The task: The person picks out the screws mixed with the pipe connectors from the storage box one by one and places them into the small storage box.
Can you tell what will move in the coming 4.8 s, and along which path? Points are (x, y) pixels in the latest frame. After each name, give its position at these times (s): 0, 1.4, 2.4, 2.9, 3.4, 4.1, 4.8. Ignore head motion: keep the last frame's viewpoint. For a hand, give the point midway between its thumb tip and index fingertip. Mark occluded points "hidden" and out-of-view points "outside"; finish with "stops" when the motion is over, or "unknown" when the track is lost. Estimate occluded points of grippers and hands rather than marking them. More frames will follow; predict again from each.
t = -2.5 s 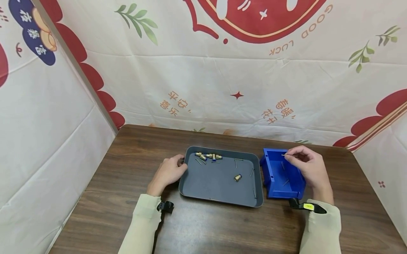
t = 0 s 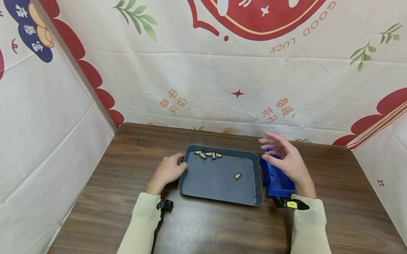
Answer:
small metal screw: (198, 159) (198, 159) (198, 159) (198, 159) (197, 166) (196, 174) (199, 167)
right hand: (271, 145) (223, 141) (209, 156) (205, 159) (205, 162) (203, 174) (206, 166)

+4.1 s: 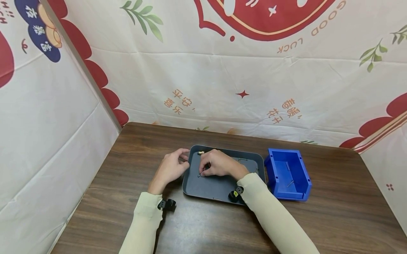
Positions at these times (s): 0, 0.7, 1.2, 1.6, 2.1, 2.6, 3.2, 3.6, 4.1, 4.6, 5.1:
small metal screw: (200, 175) (203, 168) (209, 162) (222, 157) (245, 154) (273, 152) (288, 154) (288, 154) (289, 155) (279, 174) (279, 174)
right hand: (207, 174) (210, 167) (217, 160) (230, 156) (253, 154) (280, 152) (297, 154) stops

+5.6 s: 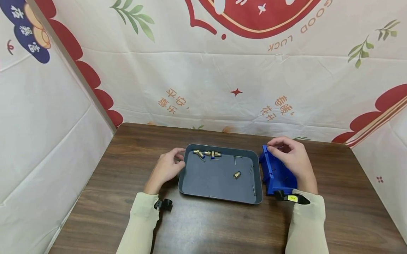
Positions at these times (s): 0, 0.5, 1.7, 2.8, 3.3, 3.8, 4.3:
right hand: (276, 146) (257, 145) (221, 143) (223, 154) (225, 159) (221, 163) (219, 163)

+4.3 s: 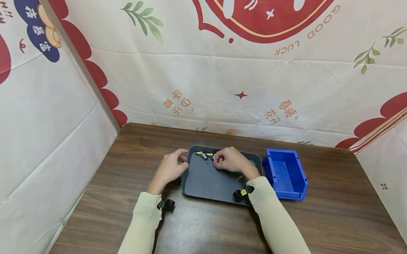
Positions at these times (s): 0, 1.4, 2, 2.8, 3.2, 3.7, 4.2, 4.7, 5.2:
small metal screw: (218, 164) (225, 156) (239, 154) (271, 151) (284, 152) (286, 153) (287, 153) hidden hidden
right hand: (222, 165) (231, 157) (244, 154) (277, 152) (291, 152) (294, 154) (294, 154) (294, 153) (289, 148)

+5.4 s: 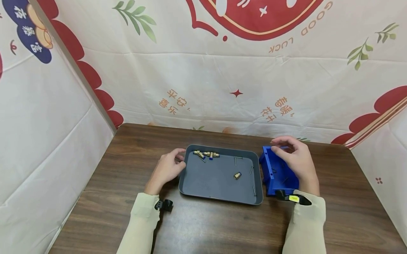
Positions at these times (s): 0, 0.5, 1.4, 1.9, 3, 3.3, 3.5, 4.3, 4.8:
right hand: (279, 144) (263, 146) (229, 145) (215, 144) (211, 159) (209, 161) (209, 162) (209, 162) (210, 156)

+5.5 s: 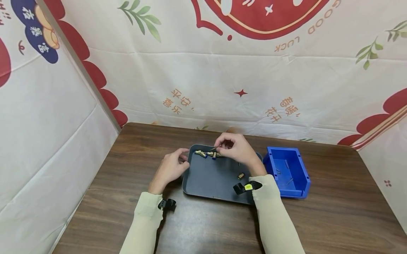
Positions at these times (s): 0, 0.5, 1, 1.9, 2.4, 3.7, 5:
small metal screw: (214, 148) (238, 148) (262, 150) (288, 153) hidden hidden hidden
right hand: (223, 149) (246, 147) (271, 150) (297, 153) (296, 154) (263, 146) (245, 157)

